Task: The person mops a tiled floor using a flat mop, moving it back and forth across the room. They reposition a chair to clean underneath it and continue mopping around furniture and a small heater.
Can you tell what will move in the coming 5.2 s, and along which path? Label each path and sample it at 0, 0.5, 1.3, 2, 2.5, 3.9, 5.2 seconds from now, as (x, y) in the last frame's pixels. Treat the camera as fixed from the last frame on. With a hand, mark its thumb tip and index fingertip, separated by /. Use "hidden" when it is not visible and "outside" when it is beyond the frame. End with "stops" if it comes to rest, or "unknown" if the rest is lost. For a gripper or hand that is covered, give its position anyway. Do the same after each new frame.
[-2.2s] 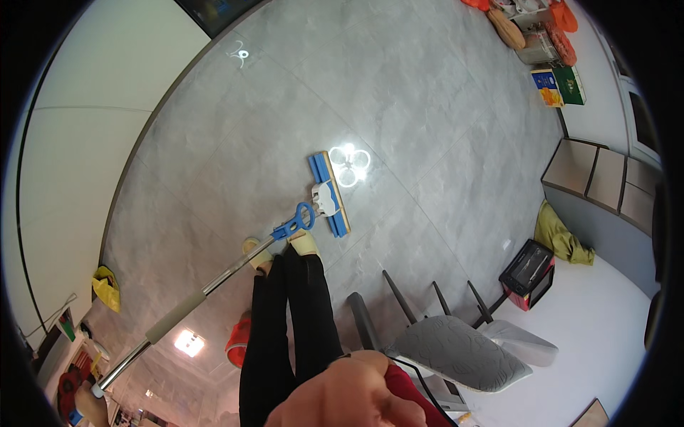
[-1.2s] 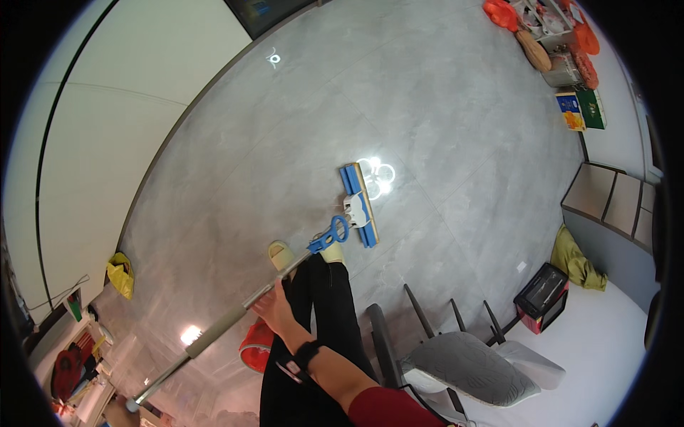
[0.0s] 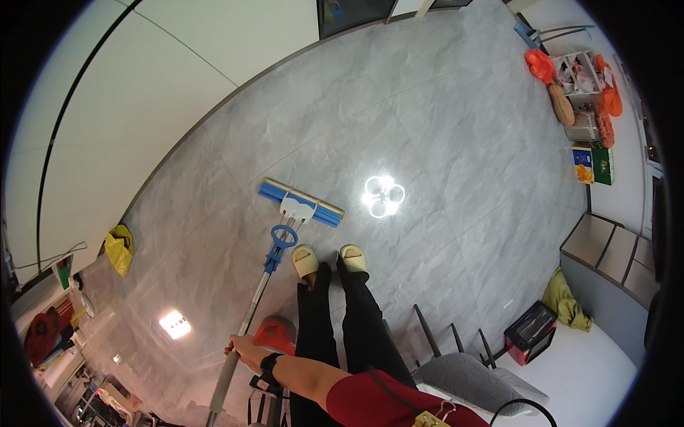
blue sponge mop with metal handle: (264, 281) (405, 177) (284, 258) (399, 252) (265, 243) (300, 246) (329, 249)
left hand: outside (276, 352)/(268, 353) outside (214, 361)/(207, 356) (111, 426)/(100, 423) (129, 415)/(111, 404) unknown
right hand: (232, 334)/(231, 341) (376, 204)/(373, 209) (236, 301)/(235, 306) (356, 263)/(352, 269) (199, 291)/(196, 298) (231, 285)/(229, 291) (252, 278)/(245, 284)

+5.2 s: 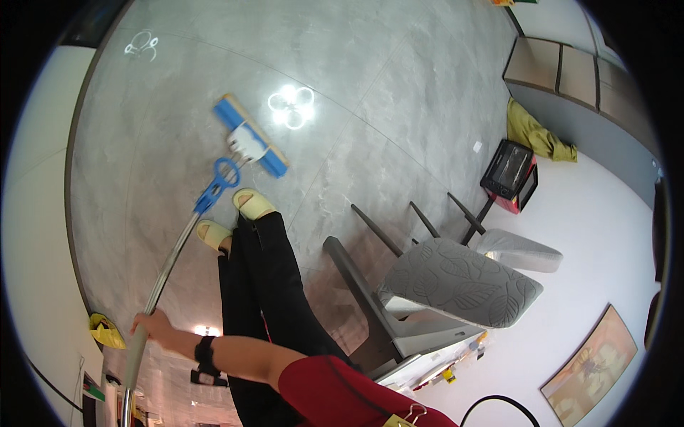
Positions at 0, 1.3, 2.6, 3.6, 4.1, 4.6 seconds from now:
blue sponge mop with metal handle: (186, 232) (194, 235) (163, 236) (93, 122) (137, 268) (169, 9)
right hand: (138, 313)/(138, 321) (154, 325)/(156, 327) (157, 323)/(159, 326) (131, 170)/(134, 176) (157, 344)/(159, 347) (192, 65)/(198, 69)

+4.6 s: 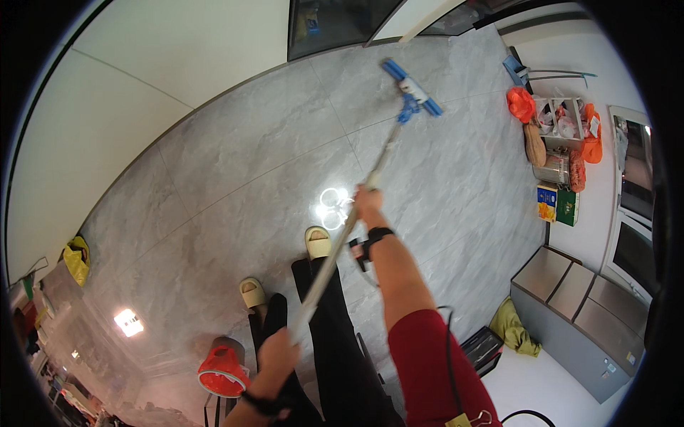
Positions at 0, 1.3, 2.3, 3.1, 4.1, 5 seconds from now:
blue sponge mop with metal handle: (389, 145) (363, 198) (282, 299) (463, 237) (243, 330) (309, 266)
left hand: (294, 342)/(286, 340) (223, 405)/(209, 398) outside (364, 374)/(356, 372) outside outside
right hand: (355, 187)/(356, 194) (304, 252)/(302, 258) (228, 350)/(227, 357) (424, 256)/(424, 262) (208, 387)/(211, 391) (283, 326)/(283, 333)

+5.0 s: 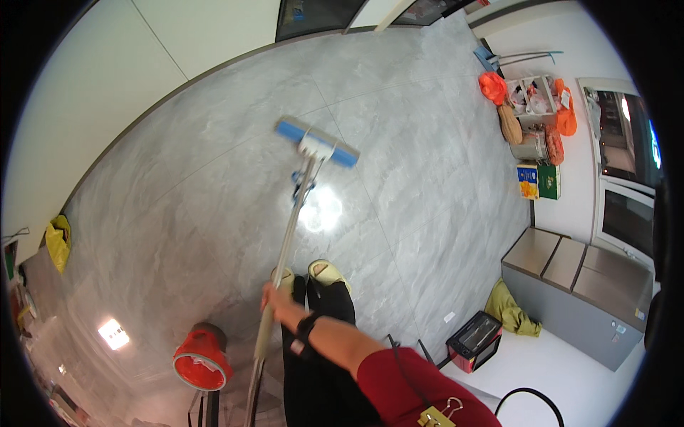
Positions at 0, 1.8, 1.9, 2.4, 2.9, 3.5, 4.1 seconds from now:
blue sponge mop with metal handle: (293, 221) (344, 72) (334, 80) (240, 180) (368, 87) (350, 65) (314, 90)
left hand: outside (258, 252)/(249, 254) (248, 274)/(239, 273) outside (276, 275)/(262, 277) (262, 226)/(252, 230) (222, 303)/(215, 303)
right hand: (265, 286)/(265, 294) (320, 117)/(321, 121) (309, 128)/(310, 133) (203, 238)/(204, 245) (343, 126)/(341, 132) (328, 111)/(328, 115) (282, 148)/(286, 153)

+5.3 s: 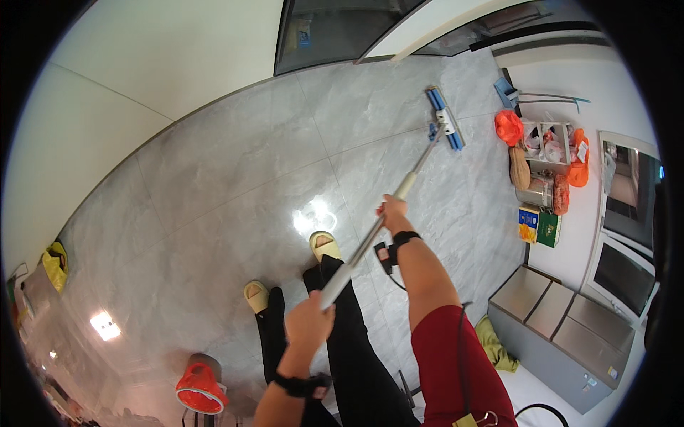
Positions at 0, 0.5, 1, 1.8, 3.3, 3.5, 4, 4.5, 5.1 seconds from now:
blue sponge mop with metal handle: (423, 159) (248, 240) (372, 146) (451, 120) (477, 131) (490, 121) (430, 149) (344, 301) (466, 143)
left hand: (332, 307)/(317, 307) outside (257, 373)/(241, 372) (393, 292)/(379, 293) (457, 287)/(445, 286) (475, 252)/(467, 252) (413, 361)/(398, 361) outside (446, 298)/(438, 301)
right hand: (385, 195)/(385, 199) (183, 331)/(184, 336) (335, 201)/(333, 209) (408, 163)/(411, 166) (456, 158)/(456, 164) (465, 142)/(466, 145) (406, 186)/(407, 193) (363, 378)/(368, 378) (448, 174)/(448, 176)

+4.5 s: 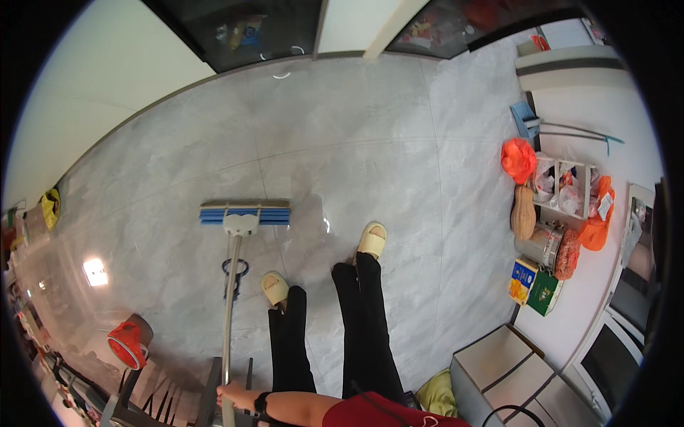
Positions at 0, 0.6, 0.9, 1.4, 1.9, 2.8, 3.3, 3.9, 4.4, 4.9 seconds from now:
blue sponge mop with metal handle: (229, 310) (430, 163) (482, 163) (277, 272) (305, 232) (366, 268) (246, 282) (479, 268) (301, 302) (311, 278)
left hand: outside (328, 351)/(319, 350) (388, 324)/(378, 320) outside outside (181, 392)/(174, 382) outside (369, 372)/(366, 366) (112, 404)/(101, 394) outside
right hand: (216, 388)/(220, 391) (397, 199)/(397, 202) (442, 200)/(444, 205) (217, 332)/(215, 344) (253, 309)/(252, 316) (319, 284)/(314, 291) (190, 349)/(189, 353) (440, 279)/(441, 281) (234, 322)/(230, 326) (247, 332)/(242, 342)

